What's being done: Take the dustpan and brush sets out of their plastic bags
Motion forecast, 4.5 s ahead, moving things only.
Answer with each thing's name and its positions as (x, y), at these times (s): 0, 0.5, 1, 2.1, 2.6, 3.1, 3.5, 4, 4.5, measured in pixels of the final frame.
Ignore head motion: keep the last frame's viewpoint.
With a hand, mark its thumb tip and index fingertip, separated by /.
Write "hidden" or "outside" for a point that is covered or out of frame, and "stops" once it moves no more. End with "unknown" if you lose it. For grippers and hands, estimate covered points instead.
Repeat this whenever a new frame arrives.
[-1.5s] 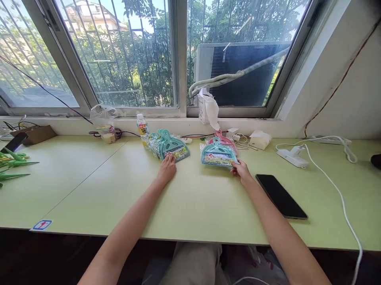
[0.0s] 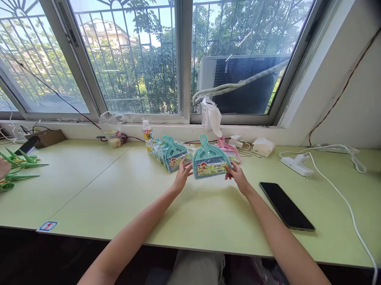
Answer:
teal dustpan: (210, 160) (196, 165) (195, 163) (199, 169) (209, 165) (204, 169) (205, 168) (200, 170) (198, 174)
teal brush with blue bristles: (210, 159) (196, 164) (195, 163) (201, 168) (210, 164) (205, 169) (207, 167) (201, 168) (198, 173)
colorful paper label: (211, 168) (199, 174) (198, 171) (206, 172) (216, 168) (212, 173) (213, 170) (208, 174) (244, 173)
clear plastic bag: (210, 160) (196, 166) (195, 166) (185, 160) (156, 150) (130, 184) (129, 179) stops
left hand: (190, 165)/(188, 159) (191, 166)/(189, 165) (188, 166)/(185, 163) (178, 157)/(182, 159) (140, 150)/(141, 145) (121, 168)/(115, 168) (180, 159)/(184, 163) (193, 170)/(192, 170) (189, 166)/(190, 168)
right hand: (224, 167)/(225, 164) (207, 178)/(202, 177) (208, 170)/(209, 171) (212, 171)/(213, 163) (222, 167)/(223, 161) (217, 170)/(217, 163) (218, 169)/(219, 163) (220, 164)/(214, 162) (247, 169)/(247, 162)

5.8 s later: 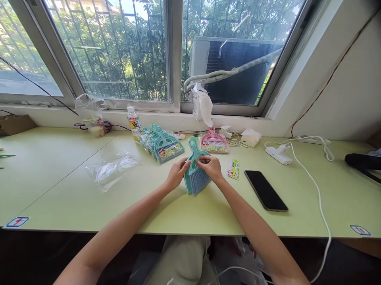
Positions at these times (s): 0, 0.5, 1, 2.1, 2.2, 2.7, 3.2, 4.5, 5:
teal dustpan: (192, 174) (191, 168) (189, 172) (190, 175) (191, 175) (205, 179) (204, 181) (203, 183) (199, 172)
teal brush with blue bristles: (197, 170) (203, 173) (228, 180) (225, 178) (225, 179) (218, 175) (207, 184) (203, 186) (200, 173)
left hand: (191, 161)/(194, 158) (184, 155)/(188, 160) (178, 157)/(180, 162) (175, 162)/(172, 167) (175, 163)/(172, 170) (192, 176)/(189, 183) (182, 171)/(188, 166) (183, 173)/(189, 173) (198, 174)/(197, 165)
right hand: (195, 160)/(198, 162) (199, 159)/(201, 162) (219, 168)/(224, 169) (221, 169)/(226, 169) (221, 170)/(226, 170) (212, 163)/(216, 164) (197, 174)/(201, 174) (193, 175)/(196, 174) (201, 159)/(201, 158)

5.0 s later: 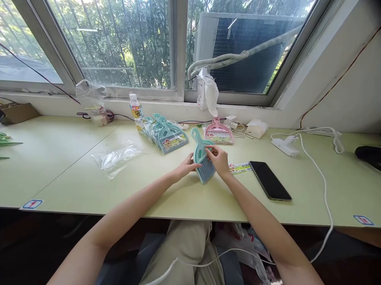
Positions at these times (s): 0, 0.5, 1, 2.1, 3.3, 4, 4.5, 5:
teal dustpan: (203, 162) (189, 148) (191, 148) (198, 155) (194, 146) (198, 146) (197, 147) (204, 141)
teal brush with blue bristles: (204, 162) (190, 148) (192, 148) (199, 153) (195, 145) (199, 144) (198, 145) (204, 139)
colorful paper label: (240, 168) (240, 168) (222, 162) (203, 162) (202, 150) (209, 148) (209, 149) (213, 144)
clear plastic bag: (116, 158) (116, 158) (116, 158) (116, 158) (116, 158) (116, 158) (117, 154) (150, 119)
left hand: (202, 163)/(201, 154) (186, 150)/(183, 145) (186, 154)/(183, 144) (196, 163)/(192, 152) (194, 158)/(189, 148) (143, 143)/(140, 133) (107, 151)/(107, 152) (148, 129)/(151, 124)
right hand: (205, 148)/(205, 148) (220, 151)/(223, 146) (226, 155)/(225, 151) (209, 153)/(212, 152) (203, 153)/(205, 150) (208, 151)/(211, 148) (208, 152)/(210, 149) (213, 148)/(216, 146)

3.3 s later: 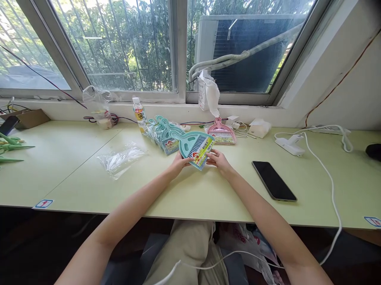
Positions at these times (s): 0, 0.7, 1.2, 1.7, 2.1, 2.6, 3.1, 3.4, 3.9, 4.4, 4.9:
teal dustpan: (195, 147) (200, 147) (199, 148) (205, 142) (199, 146) (195, 150) (194, 149) (194, 150) (196, 143) (197, 141) (200, 140)
teal brush with blue bristles: (196, 146) (200, 145) (200, 146) (206, 140) (200, 145) (196, 148) (194, 147) (194, 148) (196, 141) (197, 140) (200, 138)
colorful paper label: (202, 151) (208, 149) (208, 150) (213, 145) (206, 149) (200, 153) (199, 152) (198, 154) (200, 149) (201, 148) (203, 145)
clear plastic bag: (121, 159) (121, 159) (121, 156) (151, 122) (160, 132) (158, 133) (163, 135) (166, 137) (180, 133) (190, 138) (195, 138)
left hand: (195, 159)/(191, 149) (146, 145)/(143, 135) (111, 153)/(112, 153) (151, 131)/(153, 126) (161, 141)/(161, 140) (169, 143)/(169, 141) (176, 145)/(178, 145) (185, 151)/(185, 145) (167, 138)/(164, 134) (192, 153)/(194, 148) (198, 156)/(202, 153)
right hand: (205, 154)/(207, 151) (210, 152)/(212, 149) (209, 153)/(211, 150) (214, 149)/(217, 147) (210, 151)/(212, 148) (207, 154)/(209, 150) (203, 155)/(206, 152) (201, 155)/(205, 153) (204, 152)/(208, 150) (205, 151)/(210, 148) (207, 149)/(216, 145)

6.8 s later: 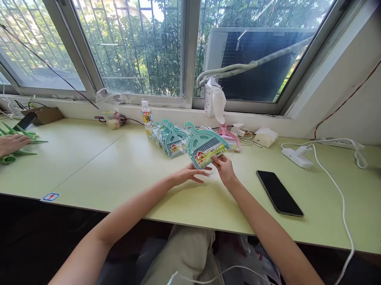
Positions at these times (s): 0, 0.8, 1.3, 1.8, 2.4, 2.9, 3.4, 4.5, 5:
teal dustpan: (206, 146) (198, 150) (196, 147) (202, 152) (206, 152) (202, 152) (194, 149) (170, 137) (169, 137)
teal brush with blue bristles: (206, 145) (198, 148) (196, 146) (202, 150) (206, 151) (202, 151) (194, 150) (170, 138) (169, 138)
colorful paper label: (210, 154) (201, 157) (197, 155) (205, 160) (206, 160) (204, 161) (197, 160) (179, 147) (176, 146)
clear plastic bag: (205, 146) (198, 152) (196, 150) (202, 153) (206, 153) (202, 153) (194, 150) (170, 137) (169, 137)
left hand: (206, 172)/(210, 163) (194, 161)/(190, 157) (187, 156)/(186, 155) (194, 163)/(194, 160) (194, 156)/(195, 153) (193, 159)/(191, 158) (187, 157)/(184, 158) (181, 153)/(186, 153) (182, 158)/(185, 152)
right hand: (212, 155)/(214, 154) (215, 153)/(212, 158) (219, 153)/(218, 153) (220, 153)/(220, 153) (219, 155)/(217, 151) (215, 157)/(214, 156) (210, 159)/(210, 160) (189, 145)/(191, 143) (184, 145)/(182, 148)

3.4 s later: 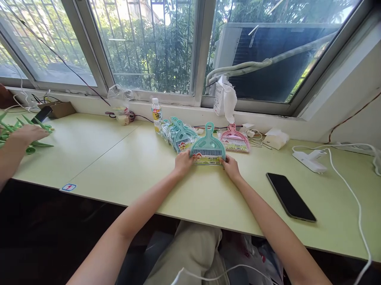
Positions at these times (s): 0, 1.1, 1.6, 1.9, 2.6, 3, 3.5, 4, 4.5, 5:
teal dustpan: (208, 148) (182, 135) stops
teal brush with blue bristles: (208, 149) (182, 136) stops
colorful paper label: (207, 158) (188, 145) (186, 144) (187, 145) (190, 144) (190, 144) (190, 144) (190, 144) (190, 144) hidden
clear plastic bag: (208, 149) (182, 135) stops
bagged pink dustpan and brush set: (234, 140) (234, 140) (234, 140) (234, 140) (233, 142) (232, 143) (234, 143) (233, 143) (230, 148) (212, 145)
left hand: (196, 156)/(193, 156) (190, 152)/(195, 151) (191, 156)/(193, 150) (190, 157)/(191, 150) (191, 156)/(191, 150) (190, 156)/(190, 152) (190, 156)/(190, 153) (189, 155)/(190, 149) (189, 155)/(190, 144) (192, 149)/(193, 140)
right hand: (220, 159)/(219, 159) (198, 144)/(199, 141) (193, 144)/(191, 146) (198, 142)/(195, 143) (244, 150)/(250, 149) (243, 152)/(248, 151) (249, 151)/(252, 149) (247, 147)/(250, 148) (244, 156)/(250, 155) (230, 149)/(234, 147)

